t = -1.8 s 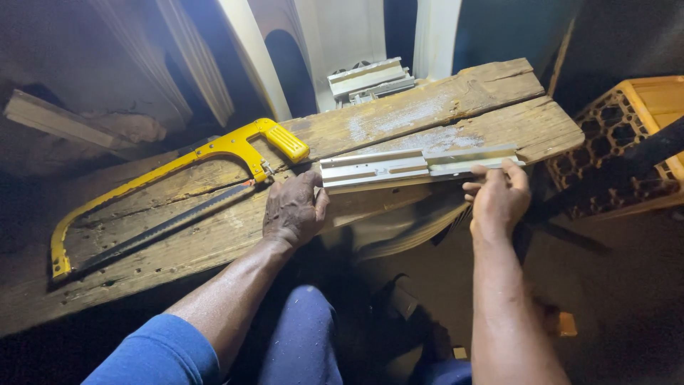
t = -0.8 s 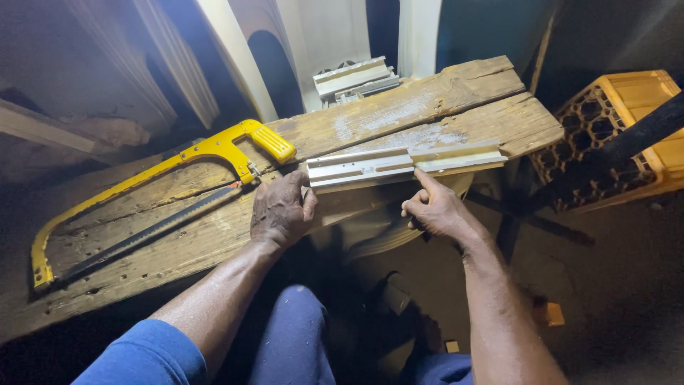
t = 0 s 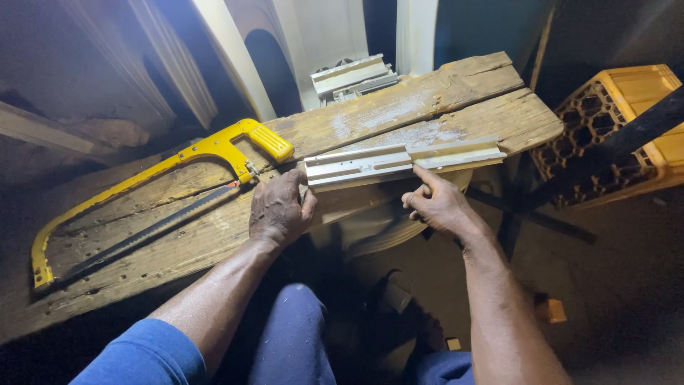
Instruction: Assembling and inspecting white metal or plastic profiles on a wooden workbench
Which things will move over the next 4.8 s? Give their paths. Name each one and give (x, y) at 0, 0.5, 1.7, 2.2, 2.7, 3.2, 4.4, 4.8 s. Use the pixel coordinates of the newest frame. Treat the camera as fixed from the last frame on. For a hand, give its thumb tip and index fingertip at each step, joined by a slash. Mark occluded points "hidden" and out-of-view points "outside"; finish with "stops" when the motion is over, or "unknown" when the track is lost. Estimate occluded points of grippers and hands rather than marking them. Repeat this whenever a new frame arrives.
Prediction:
short white slotted metal profile: (358, 165) (357, 165) (467, 149) stops
right hand: (408, 197)/(415, 172) (359, 186)/(355, 169) (473, 163)/(469, 146) (471, 164)/(469, 147) (425, 178)/(421, 169) (388, 204)/(416, 173) (389, 204)/(417, 171) (381, 206)/(408, 175)

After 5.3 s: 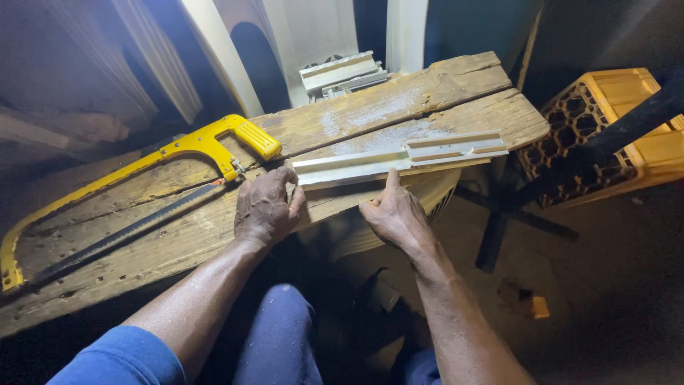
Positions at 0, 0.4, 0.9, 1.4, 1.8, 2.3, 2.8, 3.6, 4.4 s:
left hand: (298, 187)/(293, 182) (299, 188)/(293, 183) (303, 187)/(293, 181) (357, 169)/(349, 165) (389, 165)/(385, 163) stops
right hand: (371, 205)/(396, 174) (367, 213)/(399, 172) (360, 216)/(395, 173) (394, 199)/(393, 175) (443, 165)/(438, 170) (451, 148)/(448, 165) (490, 152)/(488, 161) (499, 168)/(529, 143) (495, 168)/(517, 149)

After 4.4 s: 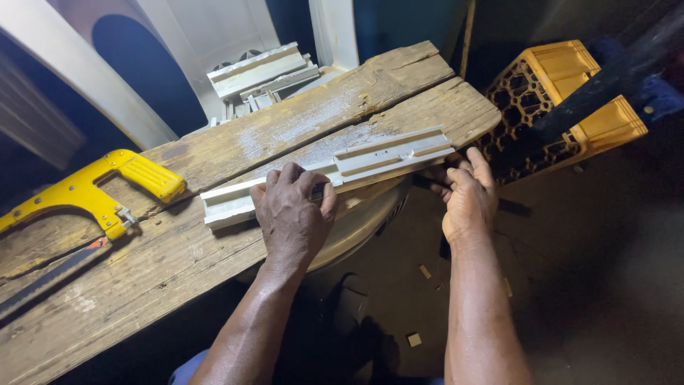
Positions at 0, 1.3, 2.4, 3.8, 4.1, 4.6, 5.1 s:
left hand: (329, 188)/(326, 187) (329, 191)/(337, 188) (326, 192)/(345, 186) (325, 194)/(347, 186) (326, 189)/(332, 174) (329, 190)/(322, 177) (326, 186)/(319, 177)
right hand: (449, 174)/(470, 149) (450, 157)/(459, 146) (447, 162)/(463, 141) (460, 178)/(467, 174) (451, 165)/(449, 164) (453, 178)/(462, 148) (456, 170)/(474, 144)

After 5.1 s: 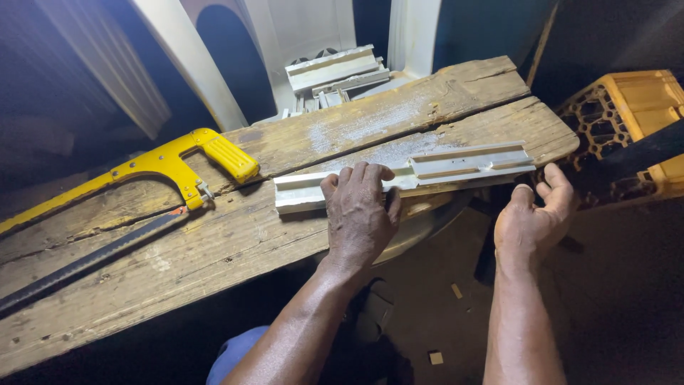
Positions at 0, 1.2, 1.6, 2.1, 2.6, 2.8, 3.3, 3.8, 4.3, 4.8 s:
short white slotted metal profile: (471, 164) (458, 166) (443, 164) (364, 176) (355, 180) stops
left hand: (394, 188)/(390, 179) (394, 194)/(399, 186) (375, 193)/(380, 182) (298, 222)/(300, 197) (289, 227)/(291, 202) (285, 232)/(286, 203) (292, 244)/(296, 227) (295, 242)/(292, 214) (295, 246)/(278, 209) (296, 248)/(276, 211)
right hand: (526, 191)/(551, 166) (510, 175)/(526, 166) (492, 173)/(509, 162) (423, 181)/(436, 170) (410, 185)/(425, 173) (407, 187)/(422, 172) (417, 185)/(421, 175) stops

